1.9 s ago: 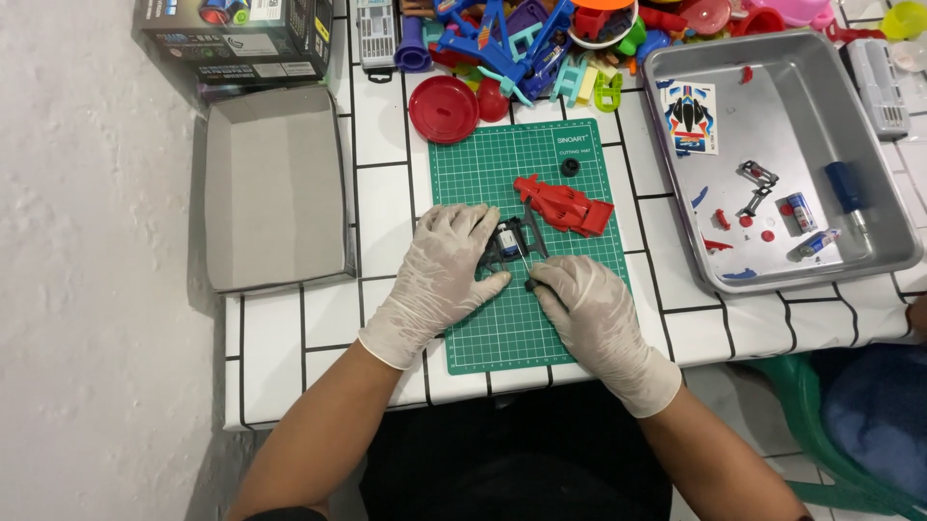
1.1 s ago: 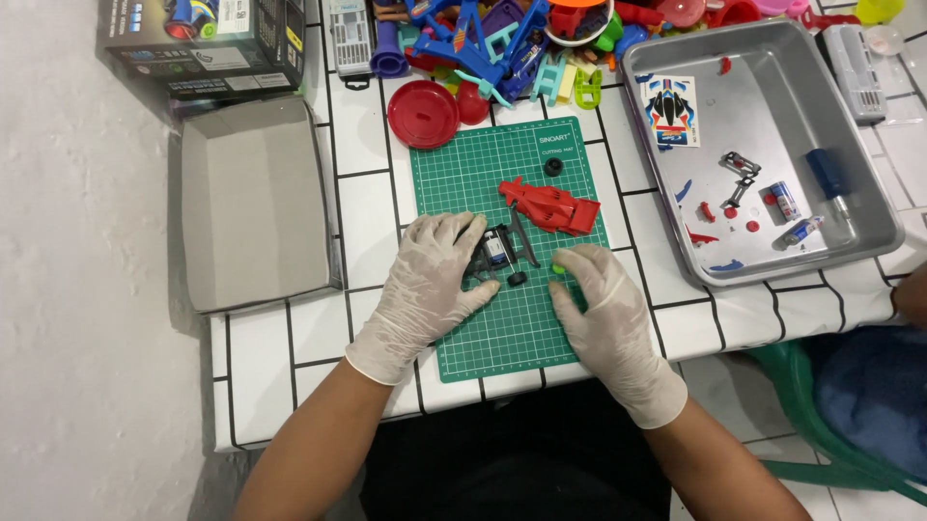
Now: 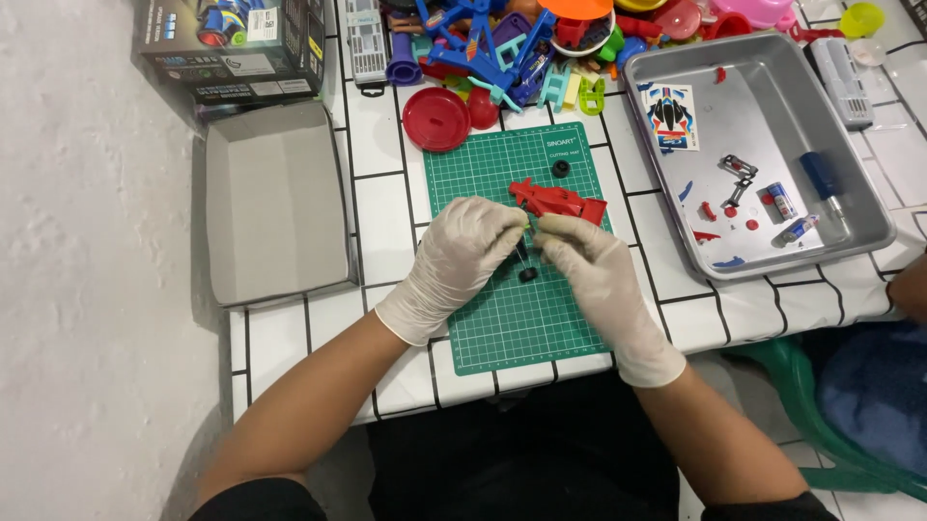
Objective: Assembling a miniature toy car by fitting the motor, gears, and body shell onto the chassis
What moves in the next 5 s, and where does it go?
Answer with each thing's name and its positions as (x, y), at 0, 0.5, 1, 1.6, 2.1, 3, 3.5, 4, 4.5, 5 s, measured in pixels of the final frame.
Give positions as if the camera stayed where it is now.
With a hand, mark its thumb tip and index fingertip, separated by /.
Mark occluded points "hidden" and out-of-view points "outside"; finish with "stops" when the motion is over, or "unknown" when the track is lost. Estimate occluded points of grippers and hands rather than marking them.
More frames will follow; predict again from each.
black toy car chassis: (514, 252) (514, 252) (514, 252) (514, 252) (516, 249) (515, 246) (516, 247) (514, 248) (515, 247) (499, 238)
small green gear: (524, 227) (513, 222) (516, 223) hidden hidden hidden hidden hidden hidden (497, 206)
metal axle with black wheel: (527, 272) (527, 273) (531, 277) (536, 273) (536, 271) (533, 270) (536, 268) (536, 267) (538, 263) (549, 238)
left hand: (524, 229)/(525, 222) (513, 221)/(511, 222) (514, 222)/(512, 225) (512, 227)/(507, 228) (510, 225)/(511, 225) (511, 226)/(510, 223) (512, 225)/(509, 224) (512, 227)/(508, 226) (512, 225)/(509, 223) (500, 209)/(492, 182)
right hand: (540, 245)/(533, 223) (525, 282)/(530, 261) (528, 284)/(535, 270) (533, 280)/(537, 265) (533, 279)/(536, 262) (529, 282)/(537, 256) (529, 279)/(538, 261) (532, 277)/(540, 262) (536, 268)/(541, 252) (542, 250)/(552, 224)

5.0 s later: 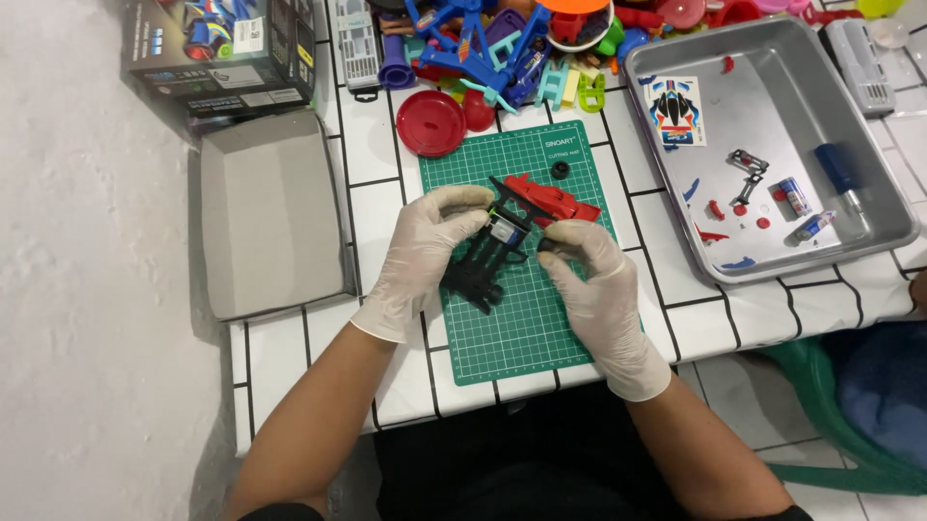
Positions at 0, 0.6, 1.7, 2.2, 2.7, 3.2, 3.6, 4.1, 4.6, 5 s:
black toy car chassis: (491, 249) (490, 233) (479, 234) (478, 272) (458, 167) (424, 178) (442, 187) (444, 190) (437, 187) (434, 189)
small green gear: (491, 213) (476, 200) (483, 201) (503, 236) (515, 166) (464, 191) (484, 205) (488, 214) (481, 216) (478, 214)
metal axle with black wheel: (546, 243) (528, 194) (540, 213) (535, 266) (505, 215) (427, 224) (446, 232) (447, 237) hidden hidden
black toy wheel: (559, 169) (559, 169) (559, 169) (559, 169) (558, 167) (557, 164) (556, 162) (504, 204) stops
left hand: (494, 215)/(486, 188) (477, 205)/(469, 184) (487, 210)/(483, 179) (503, 246)/(502, 207) (376, 185)/(442, 137) (369, 158)/(437, 143) (403, 166)/(466, 163) (407, 168)/(467, 160) (420, 167)/(463, 168) (420, 169)/(458, 168)
right hand: (539, 256)/(549, 230) (530, 200)/(537, 172) (536, 221)/(545, 197) (527, 228)/(521, 217) (533, 185)/(529, 175) (535, 168)/(524, 148) (562, 173)/(563, 153) (505, 218)/(495, 192) stops

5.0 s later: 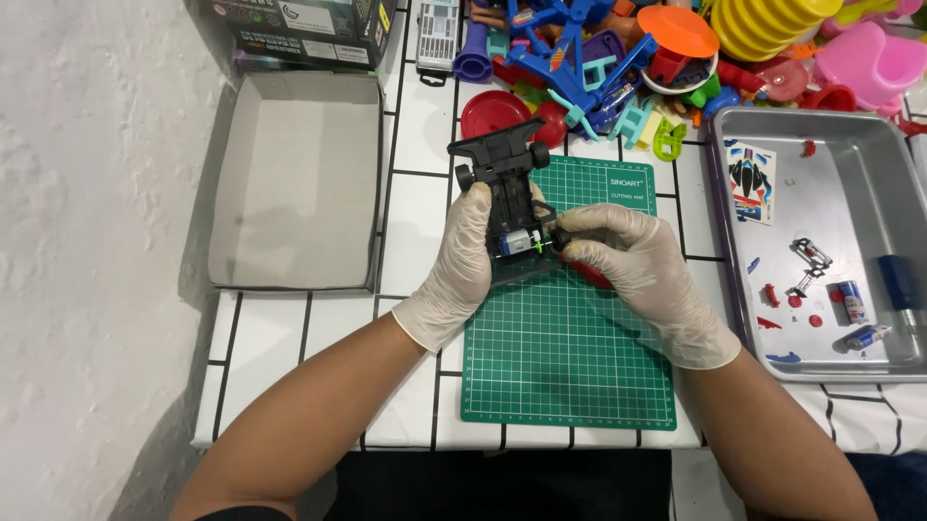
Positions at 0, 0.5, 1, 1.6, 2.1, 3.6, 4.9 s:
black toy car chassis: (511, 205) (515, 207) (519, 208) (533, 220) (546, 235) (575, 262) (549, 241)
small green gear: (540, 243) (538, 249) (540, 249) (558, 265) (571, 280) (586, 308) (577, 278)
black toy wheel: (559, 237) (557, 246) (554, 246) (570, 256) (592, 286) (601, 306) (597, 284)
left hand: (490, 177)/(530, 186) (507, 177)/(544, 191) (520, 183)/(546, 190) (526, 188)/(563, 203) (536, 198)/(577, 218) (584, 242)/(610, 244) (553, 217)/(584, 230)
right hand: (561, 250)/(562, 222) (552, 262)/(556, 231) (545, 262)/(551, 231) (564, 251)/(559, 252) (605, 290)/(595, 284) (585, 309)/(592, 281) (675, 293)/(677, 270)

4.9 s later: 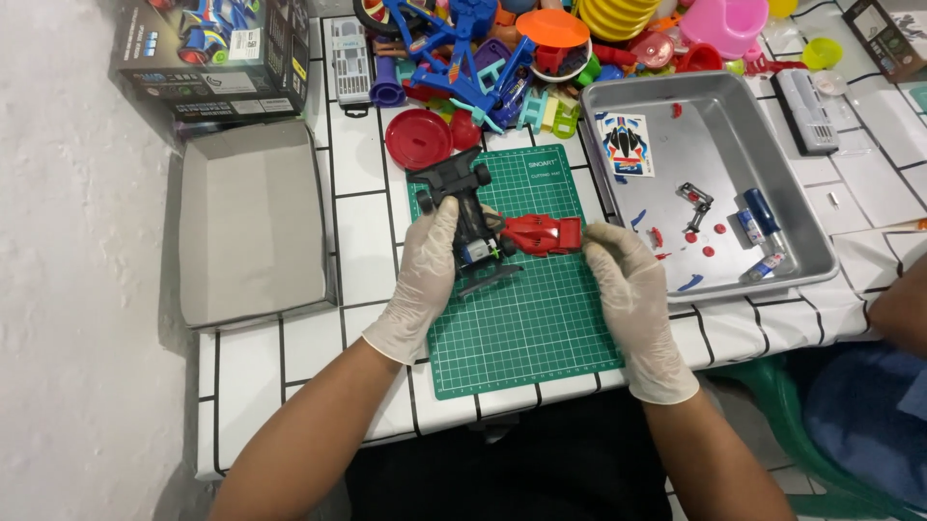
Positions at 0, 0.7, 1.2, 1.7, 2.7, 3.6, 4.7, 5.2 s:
black toy car chassis: (466, 221) (464, 227) (476, 235) (485, 245) (493, 230) (504, 246) (459, 212) (465, 214)
small green gear: (497, 247) (490, 258) (496, 267) (505, 278) (513, 263) (528, 274) (483, 246) (486, 248)
metal axle with black wheel: hidden (446, 270) (452, 274) (463, 284) hidden (487, 292) hidden hidden
black toy wheel: (508, 246) (501, 255) (509, 267) (517, 280) (526, 262) hidden (495, 244) (499, 250)
black and metal contact piece: (694, 194) (694, 194) (718, 143) hidden hidden hidden hidden hidden
left hand: (461, 199)/(495, 206) (440, 201)/(485, 214) (452, 210)/(480, 218) (469, 219)/(496, 222) (496, 224)/(502, 209) (508, 258)/(516, 214) (472, 210)/(465, 172) (480, 210)/(469, 177)
right hand: (591, 244)/(591, 226) (770, 193)/(765, 180) (736, 157)/(735, 141) (483, 233)/(478, 230) (502, 235)/(513, 214) (517, 235)/(511, 225) (493, 259)/(489, 223) (494, 265)/(491, 211)

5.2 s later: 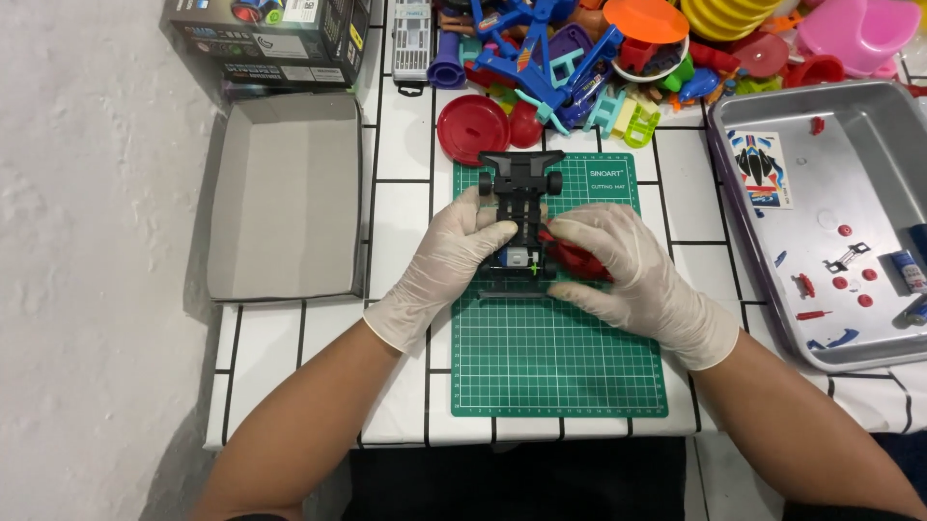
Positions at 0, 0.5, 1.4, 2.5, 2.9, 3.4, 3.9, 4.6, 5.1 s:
black toy car chassis: (517, 224) (522, 228) (501, 226) (500, 244) (498, 232) (497, 235) (499, 238) (515, 240) (542, 242)
red car body shell: (577, 258) (588, 253) (532, 240) (502, 237) (491, 230) (486, 235) (490, 237) (517, 258) (548, 283)
left hand: (535, 224)/(528, 183) (533, 228)/(524, 199) (495, 203)/(508, 179) (519, 211)/(519, 166) (491, 193)/(499, 176) (497, 198)/(502, 181) (515, 212)/(510, 184) (548, 233)/(539, 193) (562, 270)/(552, 235)
right hand: (540, 287)/(547, 228) (579, 240)/(576, 212) (523, 269)/(553, 195) (520, 269)/(543, 187) (534, 268)/(516, 229) (532, 268)/(513, 236) (535, 273)/(512, 244) (552, 258)/(553, 230) (530, 286)/(544, 242)

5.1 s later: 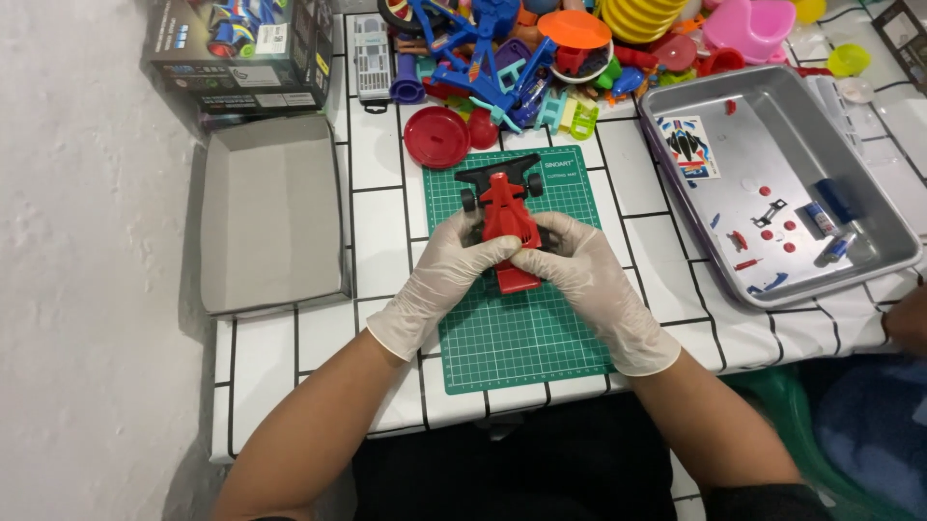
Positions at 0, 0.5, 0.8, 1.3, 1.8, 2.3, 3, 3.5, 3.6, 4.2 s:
black toy car chassis: (505, 220) (507, 227) (481, 213) (476, 209) (477, 215) (474, 212) (469, 210) (468, 213) (470, 213) (479, 218)
red car body shell: (508, 232) (509, 230) (483, 213) (478, 209) (477, 214) (476, 209) (467, 201) (470, 204) (473, 205) (482, 210)
black toy wheel: hidden (546, 257) (522, 233) (517, 230) (514, 235) (514, 230) (513, 215) (515, 216) (516, 217) hidden
small black clip: hidden hidden hidden hidden hidden (706, 221) (514, 267) (511, 252) (515, 247) hidden
left hand: (525, 241)/(514, 213) (530, 234)/(516, 209) (485, 210)/(491, 195) (491, 203)/(485, 193) (490, 204)/(482, 193) (485, 200)/(476, 191) (478, 185)/(472, 184) (479, 186)/(470, 188) (481, 188)/(472, 191) (486, 193)/(481, 197)
right hand: (500, 259)/(508, 221) (583, 244)/(584, 220) (815, 211)/(795, 207) (692, 181)/(675, 165) (722, 237)/(707, 224) (709, 236)/(708, 215) (515, 276)/(514, 263) (512, 258)/(514, 255) (510, 256)/(513, 256) (510, 255)/(509, 250)

